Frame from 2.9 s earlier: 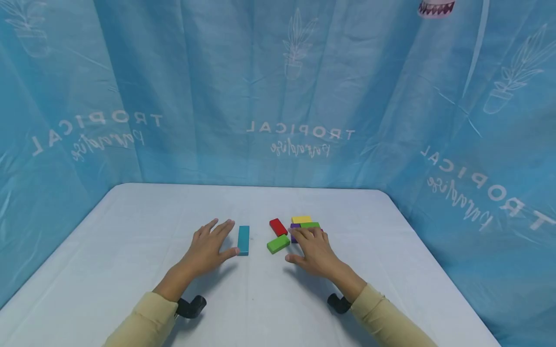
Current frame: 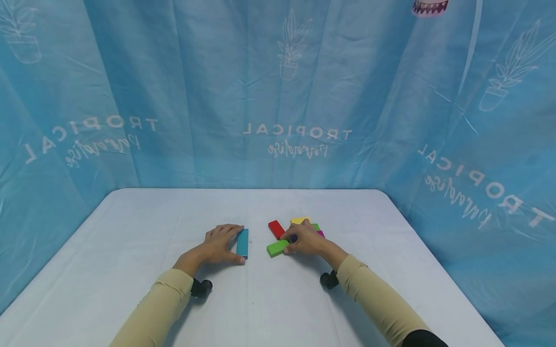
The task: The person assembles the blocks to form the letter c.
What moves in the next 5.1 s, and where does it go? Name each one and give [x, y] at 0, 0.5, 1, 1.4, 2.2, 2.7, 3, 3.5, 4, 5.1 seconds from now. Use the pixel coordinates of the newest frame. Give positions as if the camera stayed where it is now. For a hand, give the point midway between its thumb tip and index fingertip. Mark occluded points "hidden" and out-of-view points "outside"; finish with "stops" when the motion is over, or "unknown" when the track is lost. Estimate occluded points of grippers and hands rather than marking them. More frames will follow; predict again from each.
blue block: [242, 243] [244, 244] [244, 254] [246, 271] [250, 283] stops
green block: [278, 248] [278, 247] [279, 249] [283, 262] [281, 300] [274, 314] [270, 319] [266, 319] stops
left hand: [240, 242] [241, 242] [242, 253] [244, 269] [248, 281] stops
right hand: [276, 245] [277, 245] [278, 246] [282, 260] [281, 305] [274, 320] [270, 324] [265, 324] [264, 325] [262, 320]

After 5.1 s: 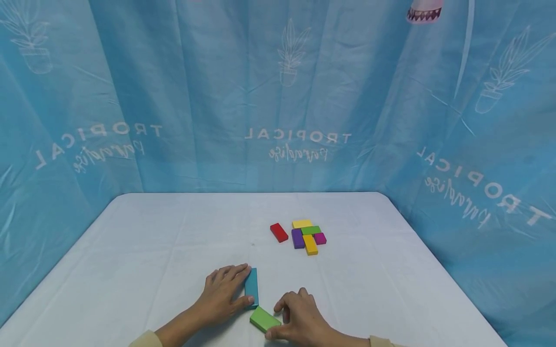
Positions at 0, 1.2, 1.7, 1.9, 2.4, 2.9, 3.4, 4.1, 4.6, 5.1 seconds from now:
red block: [279, 232] [279, 232] [279, 232] [279, 232] [276, 230] [276, 230] [273, 230] [263, 253] [258, 257] [258, 258]
right hand: [264, 320] [278, 234] [274, 229] [273, 230] [274, 233] [276, 233] [272, 231] [259, 251] [254, 254] [253, 255]

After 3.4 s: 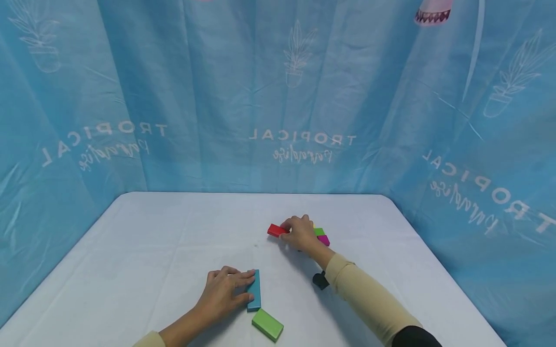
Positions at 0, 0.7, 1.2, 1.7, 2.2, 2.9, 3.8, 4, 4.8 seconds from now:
red block: [277, 231] [266, 255] [262, 258] stops
left hand: [249, 286] [250, 287] [250, 286] [249, 286] [250, 286] [250, 286] [250, 271] stops
right hand: [275, 232] [262, 252] [257, 255] [257, 256] [254, 255] [253, 256] [257, 246] [261, 244] [304, 233]

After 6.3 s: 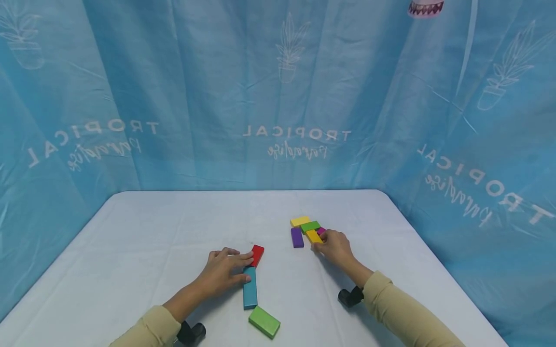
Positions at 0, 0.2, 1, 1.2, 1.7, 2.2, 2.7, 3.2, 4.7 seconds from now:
orange-yellow block: [314, 238] [314, 238] [289, 231] [281, 234] [274, 240] [271, 242] stops
right hand: [310, 243] [310, 243] [287, 232] [279, 233] [272, 237] [269, 239] stops

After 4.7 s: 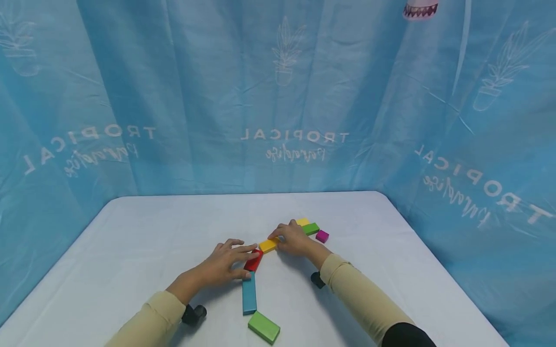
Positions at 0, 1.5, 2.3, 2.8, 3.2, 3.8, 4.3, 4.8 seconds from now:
right hand: [266, 242] [266, 242] [266, 241] [266, 241] [283, 226] [304, 226] [308, 228] [310, 229]

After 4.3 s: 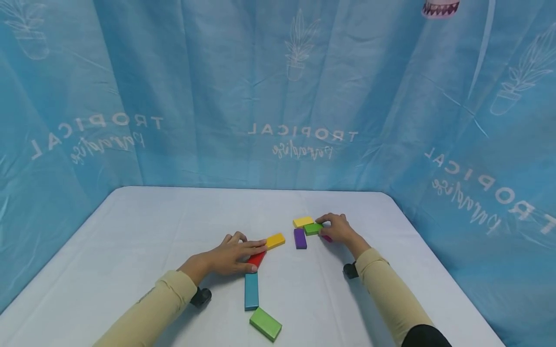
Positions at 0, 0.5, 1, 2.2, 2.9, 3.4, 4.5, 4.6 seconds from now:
green block: [314, 228] [314, 229] [314, 229] [299, 329] [297, 336] stops
right hand: [312, 226] [314, 227] [314, 227] [300, 327] [299, 338] [297, 338] [298, 252] [296, 245]

